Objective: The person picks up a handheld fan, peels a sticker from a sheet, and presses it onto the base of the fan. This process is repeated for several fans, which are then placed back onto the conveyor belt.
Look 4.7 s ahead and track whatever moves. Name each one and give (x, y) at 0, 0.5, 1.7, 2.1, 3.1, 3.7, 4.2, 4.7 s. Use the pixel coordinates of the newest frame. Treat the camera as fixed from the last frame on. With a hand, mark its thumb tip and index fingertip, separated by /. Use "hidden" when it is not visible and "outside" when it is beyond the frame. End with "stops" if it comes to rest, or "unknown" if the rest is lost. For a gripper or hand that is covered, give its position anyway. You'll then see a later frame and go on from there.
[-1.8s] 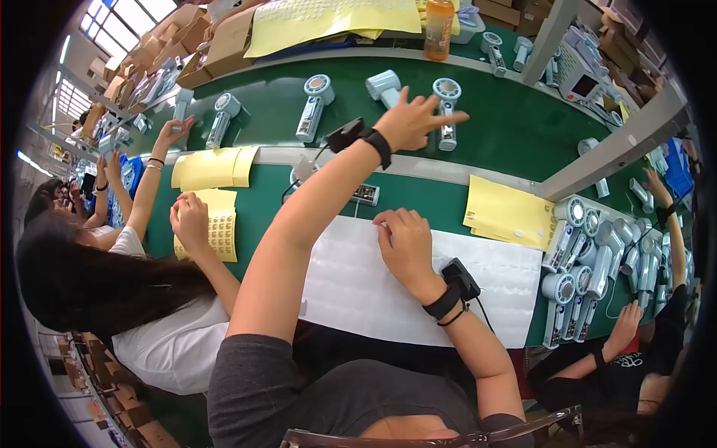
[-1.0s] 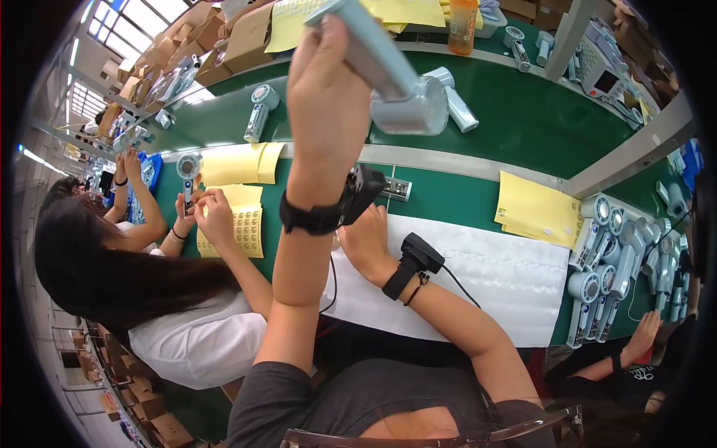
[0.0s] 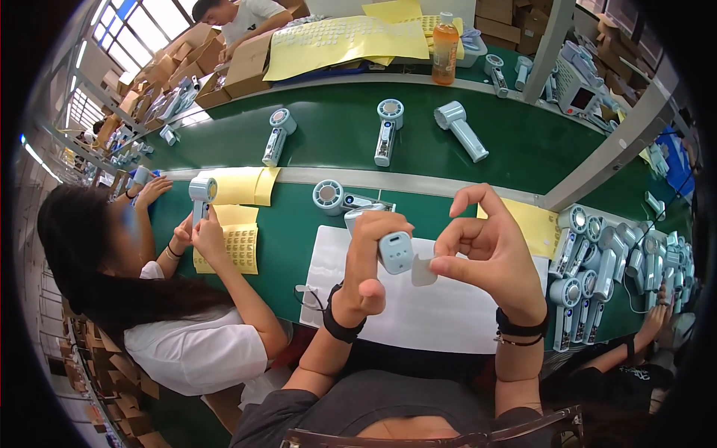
light blue handheld fan: (381, 237) (397, 244) (417, 225) (395, 124) (592, 161) stops
light blue handheld fan: (388, 131) (388, 131) (388, 131) (388, 131) (241, 252) (257, 279) (371, 270) (430, 273)
small gray sticker: (422, 270) (423, 273) (408, 258) hidden hidden hidden hidden hidden
small gray sticker: hidden hidden hidden hidden hidden hidden (433, 254) (440, 295)
left hand: (362, 291)/(399, 224) (412, 296)/(428, 240) (434, 259)/(432, 234) (410, 158)/(419, 143) (152, 273)/(173, 203) (210, 292)/(216, 238) (342, 296)/(381, 248) (428, 313)/(442, 268)
right hand: (438, 254)/(458, 219) (433, 268)/(466, 230) (432, 244)/(462, 223) (455, 217)/(463, 216) (335, 295)/(329, 287) (316, 291)/(316, 282) (437, 251)/(450, 239) (446, 291)/(481, 259)

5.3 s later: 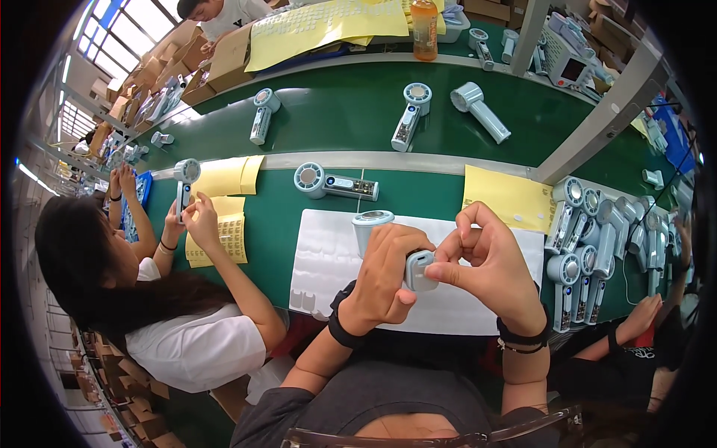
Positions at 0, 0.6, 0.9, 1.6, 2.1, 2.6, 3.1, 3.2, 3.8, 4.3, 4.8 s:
light blue handheld fan: (400, 251) (404, 245) (422, 238) (426, 234) (422, 191) (399, 108) (438, 119) stops
light blue handheld fan: (411, 115) (411, 115) (411, 115) (411, 115) (411, 115) (505, 121) (492, 175) (457, 226) (253, 328) (242, 319) (254, 302)
small gray sticker: (421, 274) (430, 269) (437, 256) (441, 250) hidden hidden hidden hidden hidden hidden hidden
left hand: (418, 298)/(426, 246) (443, 280)/(436, 244) (448, 273)/(448, 233) (441, 262)/(443, 229) (433, 191)/(431, 187) (437, 131)/(433, 126) (457, 210)/(481, 153) (423, 237)/(440, 183) (275, 327)/(227, 304) (265, 318)/(222, 300) (269, 309)/(242, 284)
right hand: (427, 270)/(464, 237) (430, 267)/(467, 240) (442, 249)/(478, 226) (447, 246)/(472, 235) (469, 175)/(477, 171) (476, 139)/(496, 129) (490, 194)/(507, 153) (465, 234)/(472, 192) (331, 261)/(324, 253) (321, 301)/(316, 292) (315, 292)/(312, 286)

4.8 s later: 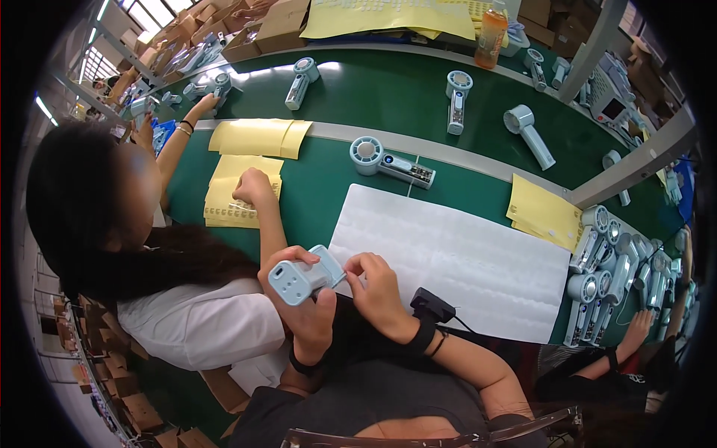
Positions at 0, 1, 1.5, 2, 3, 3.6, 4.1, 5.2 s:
light blue handheld fan: (306, 276) (468, 276) (464, 276) (484, 183) (461, 135) stops
light blue handheld fan: (457, 101) (457, 101) (457, 101) (457, 101) (426, 293) (304, 314) (306, 320) hidden
small gray sticker: (339, 280) (460, 292) (461, 293) hidden hidden hidden hidden hidden
small gray sticker: hidden (326, 275) (326, 275) (326, 275) (326, 275) (326, 275) (334, 266) (425, 334)
left hand: (322, 285)/(290, 252) (445, 314)/(460, 260) (453, 315)/(461, 262) (502, 229)/(513, 202) (446, 303)/(429, 258) (327, 315)/(296, 296) (297, 344)/(309, 298) unknown
right hand: (350, 273)/(350, 267) (469, 289)/(501, 258) (469, 290)/(502, 261) (515, 211)/(521, 207) (459, 246)/(461, 238) (342, 274)/(342, 265) (343, 264)/(346, 261) (429, 330)/(459, 289)

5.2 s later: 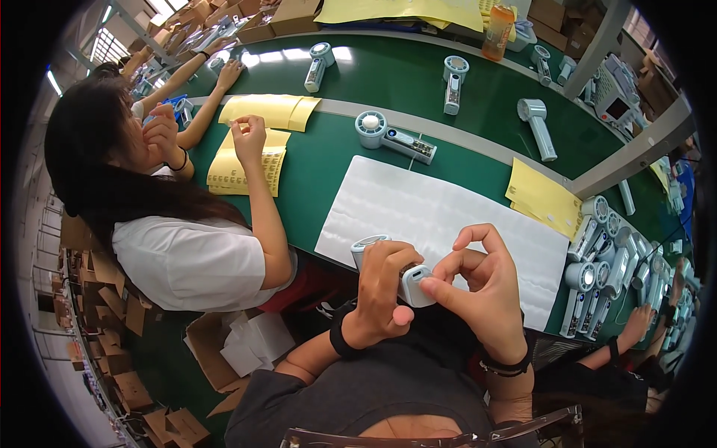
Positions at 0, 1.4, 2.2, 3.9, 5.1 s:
light blue handheld fan: hidden (459, 83) (634, 134) stops
light blue handheld fan: (454, 84) (454, 84) (470, 139) (474, 149) (474, 149)
white sticker backing sheet: (441, 236) (441, 236) (441, 236) (309, 328) (266, 343)
right hand: (422, 285)/(454, 245) (502, 208)/(506, 206) (514, 217)/(518, 213) (545, 264)/(547, 248) (531, 252)/(532, 245)

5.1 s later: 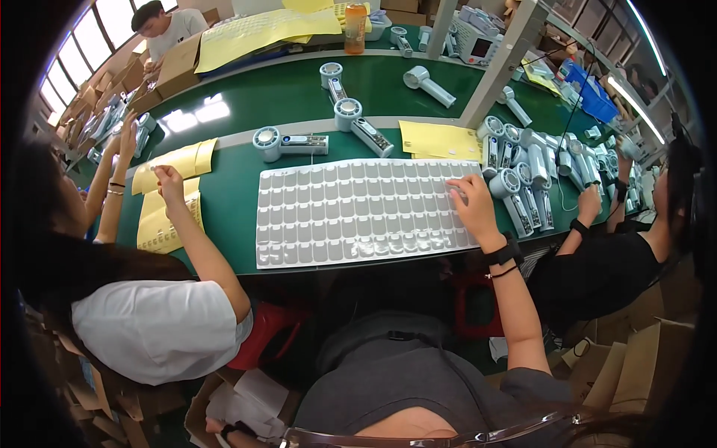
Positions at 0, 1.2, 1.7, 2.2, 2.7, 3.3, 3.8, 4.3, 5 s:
light blue handheld fan: (334, 84) (363, 87) (402, 121) (438, 158) (440, 154) (442, 148) (444, 144) (445, 139) (447, 132)
small gray sticker: (454, 185) (435, 187) (437, 191) (465, 172) (457, 171) (455, 169) stops
left hand: (216, 405)/(208, 406) (365, 101)/(377, 94) (403, 89)/(387, 86) (431, 194)/(448, 157) stops
right hand: (453, 193)/(451, 186) (441, 189)/(445, 185) (441, 194)/(450, 184) (469, 172)/(486, 158) (462, 174)/(482, 158) stops

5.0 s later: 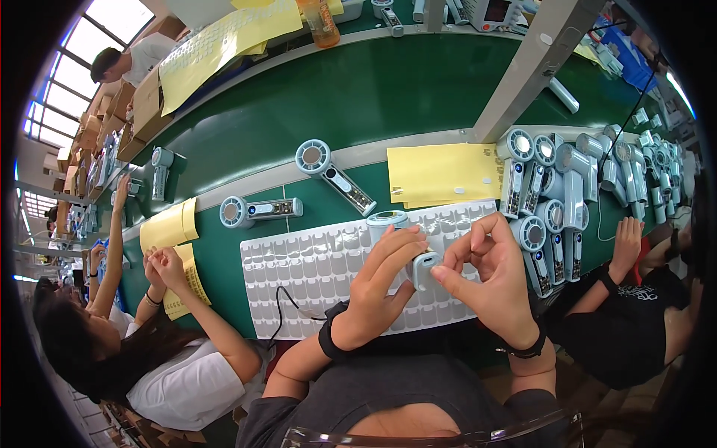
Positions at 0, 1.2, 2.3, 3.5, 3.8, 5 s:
light blue handheld fan: (334, 177) (334, 177) (404, 215) (403, 213) (405, 213) (355, 94)
light blue handheld fan: (408, 251) (461, 82) stops
small gray sticker: hidden (441, 222) (423, 231) (419, 231) (420, 232) hidden
left hand: (409, 278)/(424, 245) (349, 186)/(383, 165) (413, 239)/(418, 203) (411, 238)/(415, 203) (407, 237)/(416, 203) (299, 171)/(301, 139)
right hand: (434, 274)/(472, 246) (439, 227)/(442, 221) (430, 227)/(457, 199) (421, 229)/(455, 204) (418, 232)/(451, 211) (455, 221)/(458, 217)

